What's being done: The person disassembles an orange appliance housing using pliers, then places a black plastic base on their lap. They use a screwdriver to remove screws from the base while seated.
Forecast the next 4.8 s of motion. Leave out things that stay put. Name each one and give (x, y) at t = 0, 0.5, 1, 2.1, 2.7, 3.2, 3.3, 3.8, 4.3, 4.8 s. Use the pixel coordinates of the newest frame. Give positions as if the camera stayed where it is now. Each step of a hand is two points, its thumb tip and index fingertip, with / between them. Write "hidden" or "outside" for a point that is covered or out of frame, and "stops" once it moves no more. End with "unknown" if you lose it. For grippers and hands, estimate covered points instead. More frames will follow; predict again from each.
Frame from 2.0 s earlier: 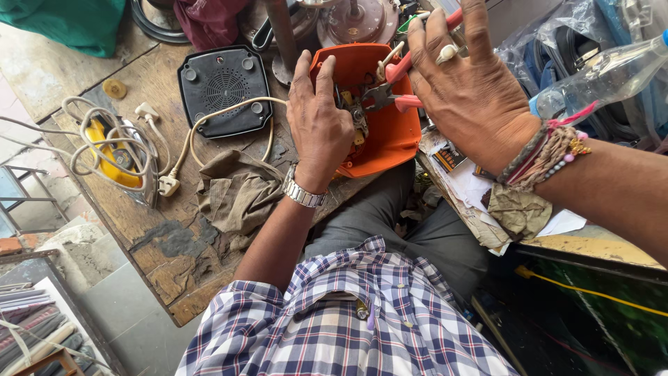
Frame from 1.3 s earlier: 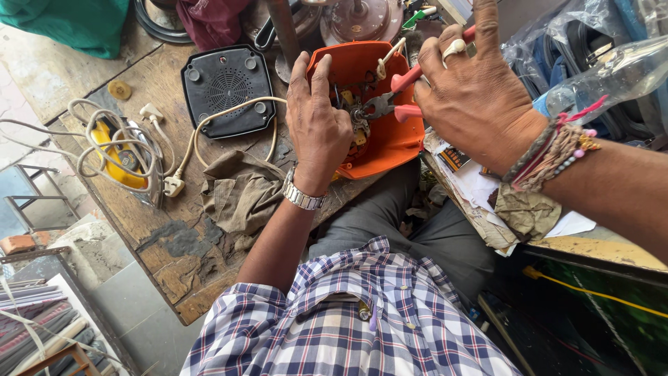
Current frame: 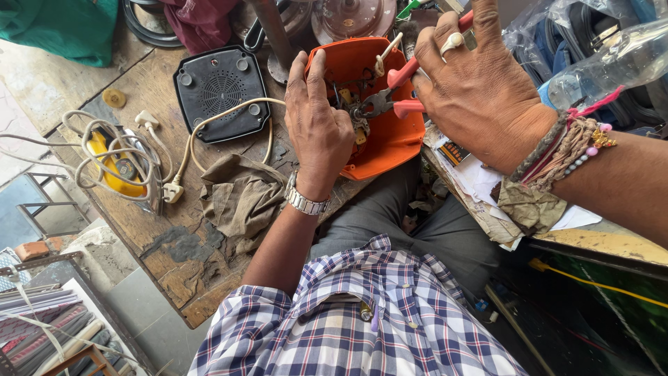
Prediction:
orange appliance housing: (368, 108) (369, 107) (368, 108) (296, 104) (282, 117) (255, 109) (255, 108) (246, 108) (254, 110) (252, 110)
red-handled pliers: (400, 92) (399, 96) (404, 110) (424, 134) (372, 131) stops
left hand: (328, 114)/(316, 53) (330, 114)/(319, 53) (322, 117)/(325, 66) (247, 129)/(225, 90) (226, 133)/(202, 105) (196, 125)/(166, 97) (194, 123)/(166, 94) (184, 123)/(160, 95) (189, 121)/(164, 91) (189, 125)/(168, 95)
right hand: (421, 108)/(442, 64) (409, 102)/(450, 60) (426, 113)/(461, 83) (432, 156)/(426, 122) (355, 144)/(350, 130) (316, 108)/(294, 114) (313, 106)/(293, 115) (303, 97)/(284, 112) (297, 100)/(281, 106) (303, 103)/(287, 109)

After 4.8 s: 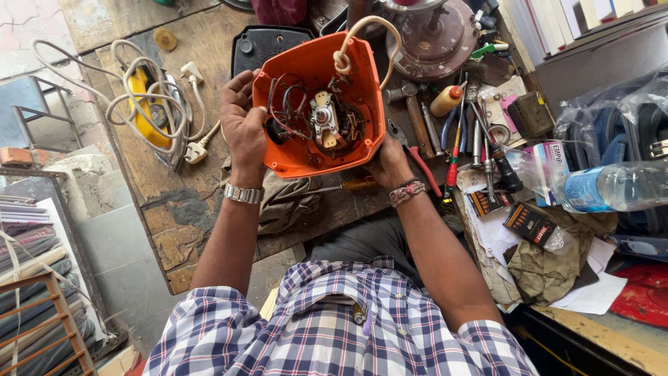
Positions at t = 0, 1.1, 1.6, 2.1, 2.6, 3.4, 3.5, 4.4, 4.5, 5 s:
orange appliance housing: (318, 107) (379, 129) (385, 132) (388, 122) (387, 123) (389, 123) (389, 123) (385, 125) stops
cream power cord with plug: (376, 19) (376, 19) (453, 85) (465, 121) (257, 103) stops
left hand: (261, 105)/(252, 68) (323, 120)/(319, 82) (332, 106)/(322, 68) (331, 112)/(327, 75) (328, 108)/(319, 79) (301, 176)/(316, 176) (300, 162)/(310, 164) (331, 149)/(324, 109) (332, 150)/(322, 110) (239, 82)/(220, 67)
right hand: (374, 117)/(353, 117) (460, 68)/(458, 36) (475, 96)/(472, 85) (489, 124)/(478, 115) (497, 137)/(499, 125) (354, 227)/(345, 209) (371, 216)/(364, 197) (458, 73)/(433, 59) (453, 75)/(429, 61) (442, 200)/(437, 191)

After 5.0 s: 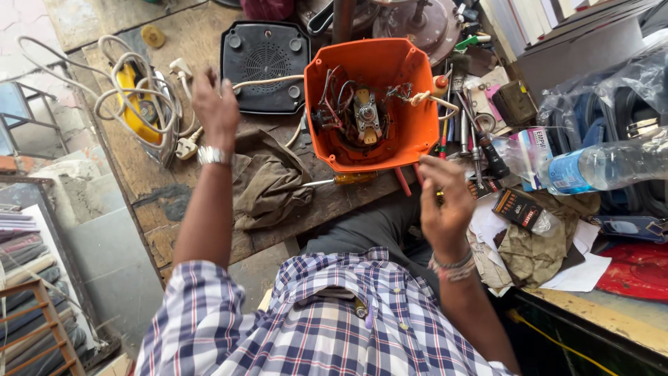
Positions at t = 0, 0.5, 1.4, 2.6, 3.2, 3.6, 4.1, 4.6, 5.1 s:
black vented plastic base: (265, 68) (267, 67) (316, 57) (380, 102) (377, 103) (381, 102) (381, 103) (383, 102) (383, 97)
left hand: (229, 69)/(209, 55) (234, 46)/(234, 52) (235, 66)/(229, 79) (332, 118)/(319, 115) (348, 83)/(331, 38) (354, 79)/(339, 35) (356, 82)/(340, 33) (398, 199)/(402, 146) (381, 176)/(398, 134)
right hand: (430, 175)/(425, 165) (414, 217)/(410, 208) (443, 187)/(471, 161) (429, 177)/(452, 113) (406, 175)/(449, 116) (413, 174)/(454, 115) (411, 178)/(448, 120) (415, 178)/(453, 116) (431, 168)/(443, 112)

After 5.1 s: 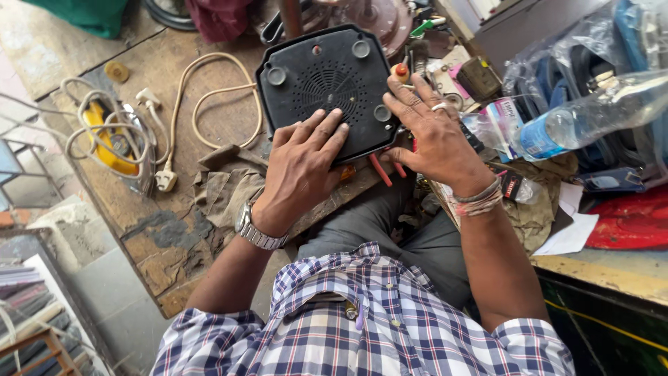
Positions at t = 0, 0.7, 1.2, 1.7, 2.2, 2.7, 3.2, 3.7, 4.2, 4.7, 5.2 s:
left hand: (337, 169)/(343, 125) (347, 174)/(348, 128) (346, 171)/(348, 127) (341, 171)/(344, 140) (343, 167)/(341, 137) (342, 165)/(344, 130) (344, 165)/(349, 130) (349, 173)/(346, 131) (350, 103)/(346, 97) (199, 110)/(200, 98) (276, 156)/(273, 145)
right hand: (385, 153)/(385, 97) (405, 125)/(400, 122) (399, 133)/(403, 122) (400, 135)/(404, 124) (392, 127)/(399, 122) (392, 119)/(396, 112) (390, 119)/(401, 112) (386, 121)/(394, 115) (387, 129)/(396, 120) (397, 132)/(404, 115) (315, 167)/(304, 157)

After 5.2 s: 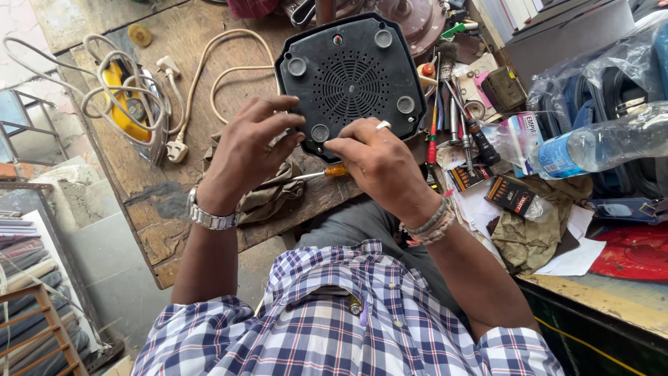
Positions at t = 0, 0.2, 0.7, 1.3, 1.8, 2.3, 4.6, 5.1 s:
left hand: (299, 137)/(298, 126) (292, 135)/(295, 125) (335, 135)/(332, 122) (316, 154)/(324, 141) (316, 159)/(324, 142) (332, 151)/(324, 144) (339, 152)/(332, 144) (339, 157)/(334, 148)
right hand: (339, 153)/(329, 142) (331, 153)/(318, 147) (340, 123)/(337, 122) (340, 122)/(343, 112) (343, 123)/(346, 114) (460, 324)/(431, 317) outside (403, 225)/(420, 205)

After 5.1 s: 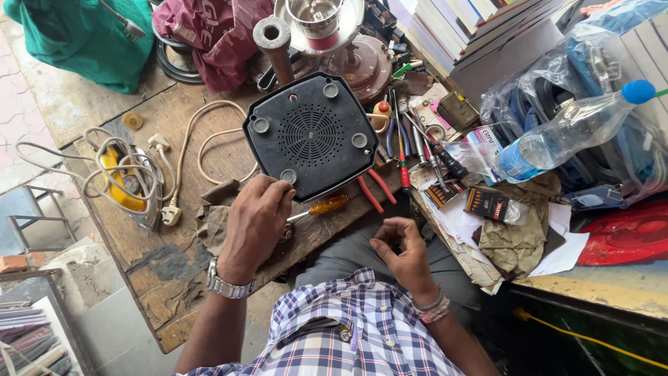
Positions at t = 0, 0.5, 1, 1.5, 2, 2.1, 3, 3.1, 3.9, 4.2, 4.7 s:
left hand: (294, 194)/(289, 187) (299, 198)/(293, 193) (291, 200)/(285, 194) (295, 202)/(289, 195) (294, 214)/(291, 200) (295, 216)/(292, 200) (188, 85)/(186, 78) (184, 76)/(177, 68) (214, 120)/(219, 125) (222, 137)/(214, 129) (246, 118)/(245, 108)
right hand: (371, 245)/(383, 224) (384, 248)/(390, 235) (378, 253)/(381, 242) (379, 254)/(382, 244) (379, 253)/(382, 244) (379, 253)/(382, 243) (367, 239)/(370, 234) (363, 235)/(367, 231) (363, 237)/(367, 234) (368, 244)/(371, 241) (372, 247)/(376, 243)

